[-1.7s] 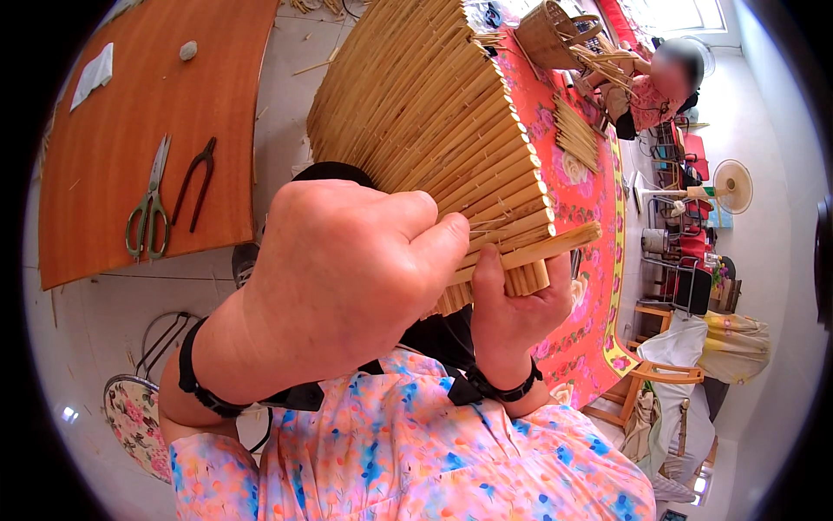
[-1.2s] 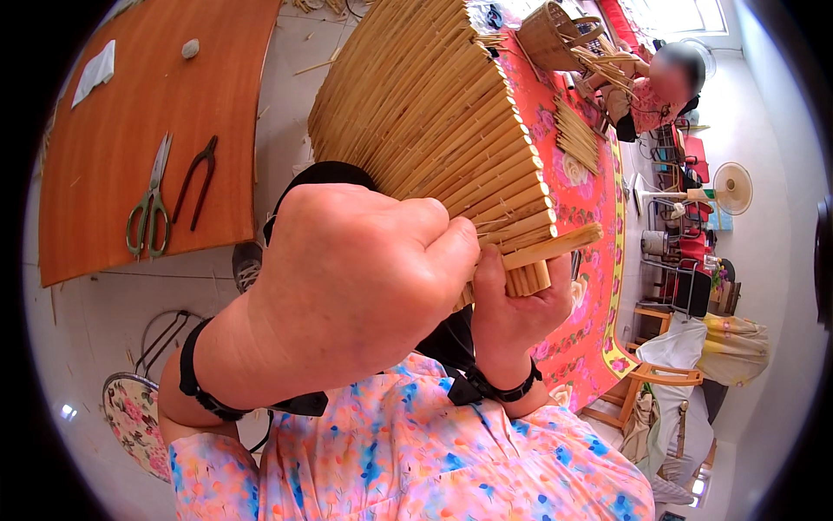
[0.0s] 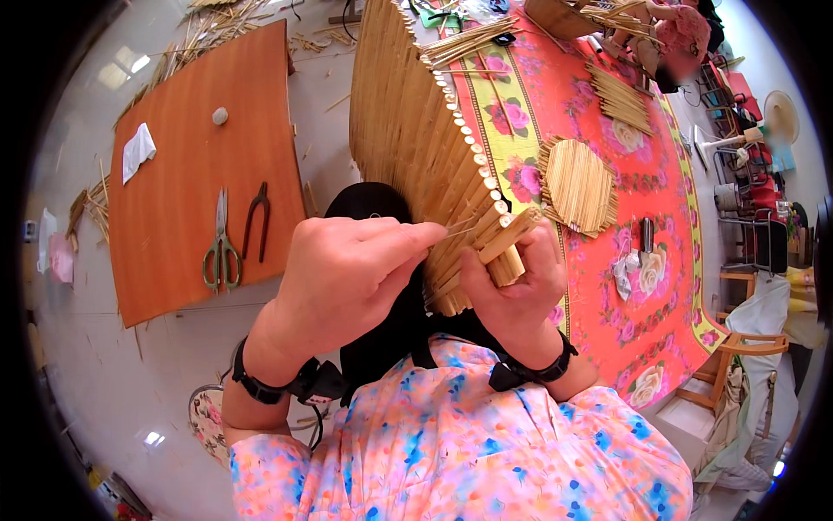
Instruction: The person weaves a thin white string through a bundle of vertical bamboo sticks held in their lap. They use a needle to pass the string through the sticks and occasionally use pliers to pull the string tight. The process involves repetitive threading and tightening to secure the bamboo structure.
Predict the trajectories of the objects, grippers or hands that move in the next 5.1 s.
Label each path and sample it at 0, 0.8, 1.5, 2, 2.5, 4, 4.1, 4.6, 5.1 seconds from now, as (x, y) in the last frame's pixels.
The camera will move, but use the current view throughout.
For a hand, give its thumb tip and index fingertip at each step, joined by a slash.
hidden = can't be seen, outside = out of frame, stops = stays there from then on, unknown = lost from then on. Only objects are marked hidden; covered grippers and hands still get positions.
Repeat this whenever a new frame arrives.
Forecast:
bamboo stick panel: (414, 137) (419, 148) (419, 148) (417, 134) (445, 147) (457, 147) (457, 146) (432, 133) (413, 149)
metal sewing needle: (458, 233) (470, 234) (469, 234) (450, 242) hidden hidden hidden (427, 246) (414, 256)
thin white string: (461, 223) (470, 223) (472, 222) (387, 219) (399, 224) hidden hidden (406, 217) (412, 238)
left hand: (412, 251)/(435, 229) (416, 262)/(452, 232) (415, 260)/(449, 231) (405, 260)/(437, 236) (384, 261)/(409, 247) (395, 256)/(399, 239) (397, 257)/(399, 241) (398, 255)/(388, 254) (381, 267)/(356, 258)
right hand: (466, 245)/(497, 222) (478, 246)/(506, 224) (478, 246)/(507, 227) (455, 255)/(485, 219) (448, 288)/(476, 245) (444, 277)/(479, 240) (443, 275)/(479, 238) (447, 260)/(481, 243) (449, 263)/(482, 246)

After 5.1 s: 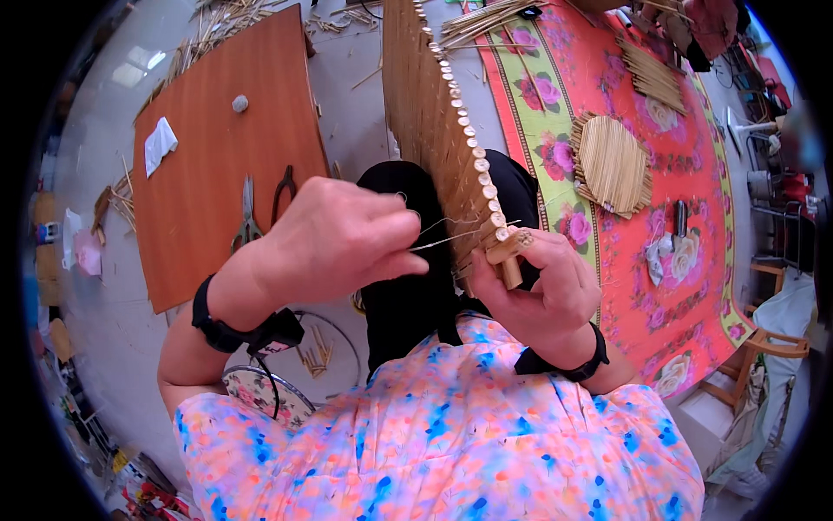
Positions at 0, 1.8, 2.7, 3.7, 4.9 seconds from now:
bamboo stick panel: (436, 130) (441, 133) (442, 128) (470, 133) (487, 134)
metal sewing needle: (440, 241) (504, 230) hidden (392, 264) hidden
thin white string: (437, 223) (480, 219) hidden (424, 214) hidden
left hand: (406, 253)/(380, 244) (438, 250)/(451, 234) (436, 243)/(455, 221) (409, 244)/(427, 237) (394, 238)/(435, 226)
right hand: (476, 248)/(509, 233) (511, 241)/(553, 239) (510, 240)/(546, 232) (470, 269)/(510, 235) (477, 270)/(506, 237)

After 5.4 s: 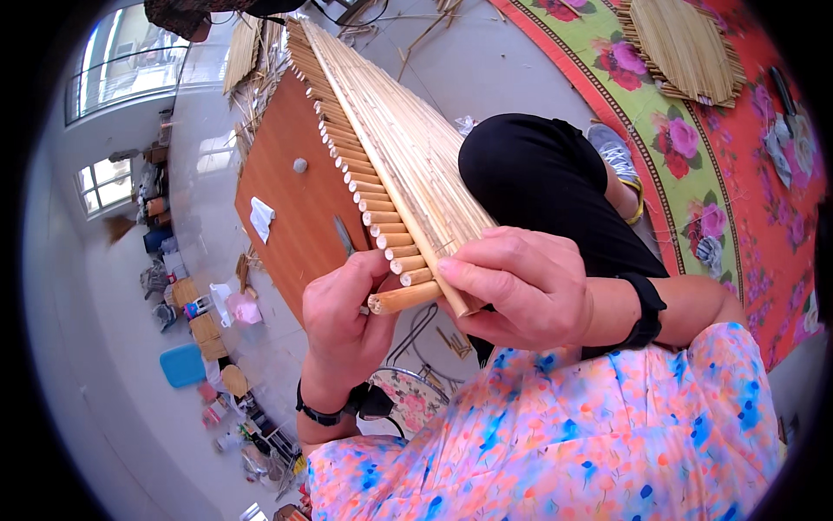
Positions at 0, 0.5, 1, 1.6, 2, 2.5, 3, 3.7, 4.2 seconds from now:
bamboo stick panel: (397, 154) (402, 147) (403, 146) (401, 151) (392, 165) (397, 65) (523, 54) (451, 76) (402, 100)
metal sewing needle: hidden (454, 233) (456, 220) (410, 184) stops
thin white string: hidden hidden hidden hidden hidden hidden (462, 224) (442, 285) (509, 292)
left hand: (395, 286)/(392, 273) (401, 277)/(396, 267) (404, 259)/(377, 242) (379, 130)/(329, 96) (310, 218)/(270, 174) (336, 198)/(324, 161) (513, 140)/(575, 134) (579, 338)/(574, 310) (657, 325)/(668, 301)
right hand: (453, 290)/(448, 264) (460, 292)/(453, 257) (460, 294)/(450, 255) (497, 316)/(498, 302) (458, 329)/(445, 304) (470, 262)/(472, 224) (536, 70)/(579, 86) (378, 40)/(444, 22) (331, 127)/(414, 98)

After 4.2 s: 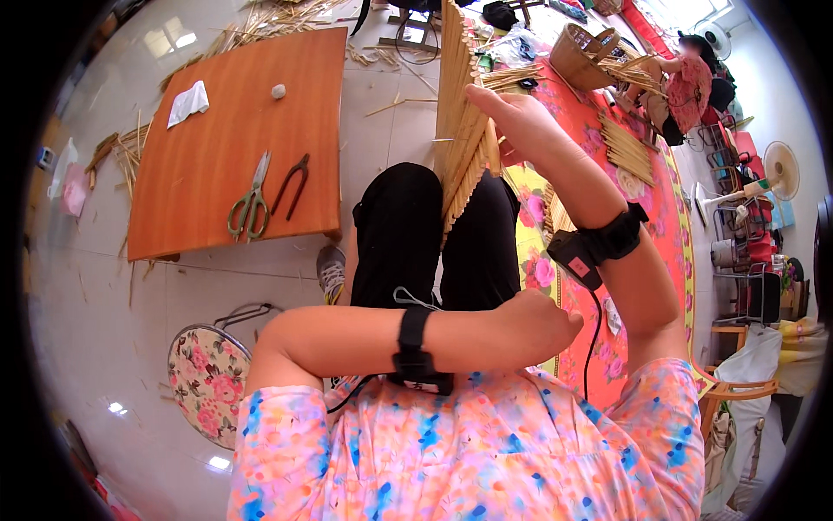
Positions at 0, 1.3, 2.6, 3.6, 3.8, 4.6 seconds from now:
bamboo stick panel: (462, 117) (441, 112) (482, 111) (447, 109) stops
metal sewing needle: (444, 139) (444, 139) hidden (402, 101) (429, 66) hidden
thin white string: (414, 298) hidden hidden (448, 151) (453, 147) (450, 142)
dark metal pliers: hidden (296, 178) (481, 183) (403, 146) (353, 169) (291, 195)
left hand: (545, 342)/(556, 324) (303, 199)/(289, 190) (478, 214)/(477, 191) (395, 193)/(399, 194) (350, 200)/(350, 197) (297, 209)/(279, 191)
right hand: (464, 87)/(479, 122) (489, 81)/(491, 91) (514, 128)/(523, 134) (440, 113)/(439, 110) (456, 95)/(448, 97) (430, 101)/(426, 112)

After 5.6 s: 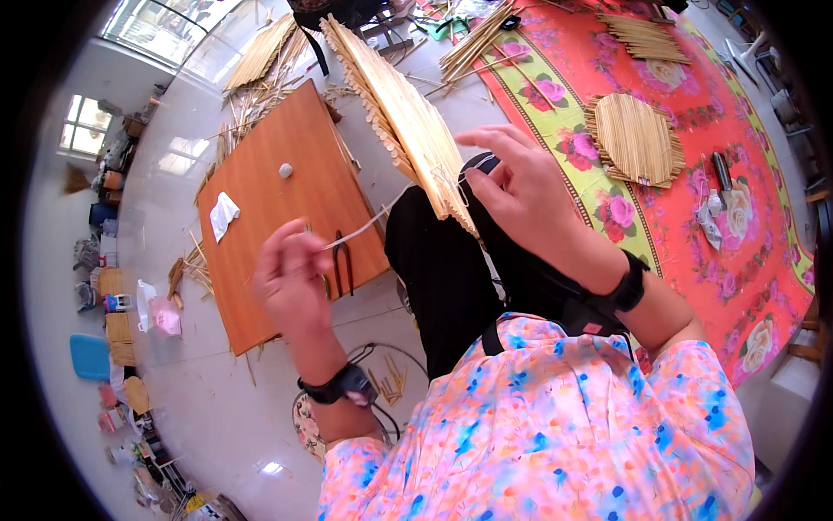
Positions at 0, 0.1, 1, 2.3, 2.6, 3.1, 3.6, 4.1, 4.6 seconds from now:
thin white string: (364, 225) (399, 212) (301, 251) (386, 205) (365, 218) (343, 230) (322, 250) (412, 201) (344, 213)
left hand: (295, 236)/(301, 217) (364, 211)/(362, 190) (189, 326)/(194, 327) (357, 215)/(359, 218) (301, 242)/(303, 248) (275, 279)/(279, 284) (228, 319)/(230, 320) (415, 206)/(415, 190) (295, 218)/(302, 216)
right hand: (474, 177)/(462, 149) (462, 177)/(454, 151) (469, 116)/(435, 94) (506, 131)/(504, 139) (504, 121)/(498, 132) (514, 106)/(515, 122) (458, 93)/(442, 75) (429, 108)/(419, 101) (457, 112)/(451, 108)

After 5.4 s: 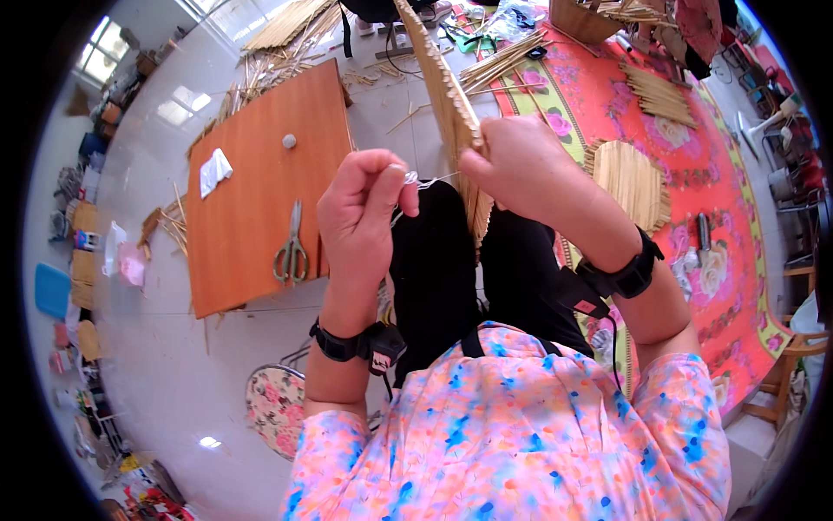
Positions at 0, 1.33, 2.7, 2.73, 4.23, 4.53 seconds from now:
bamboo stick panel: (453, 115) (470, 149) (466, 150) (465, 149) (450, 142) (443, 145)
metal sewing needle: hidden (506, 214) (513, 204) (515, 204) (469, 198) (445, 212)
thin white string: (416, 180) (383, 230) (384, 235) (384, 234) (438, 244) (430, 242)
left hand: (394, 164)/(400, 165) (480, 222)/(484, 215) (492, 221)/(491, 214) (491, 222)/(492, 211) (449, 207)/(452, 200) (414, 222)/(422, 214)
right hand: (467, 154)/(496, 176) (530, 193)/(526, 184) (528, 192)/(516, 179) (528, 191)/(519, 180) (475, 224)/(489, 191) (464, 236)/(478, 189)

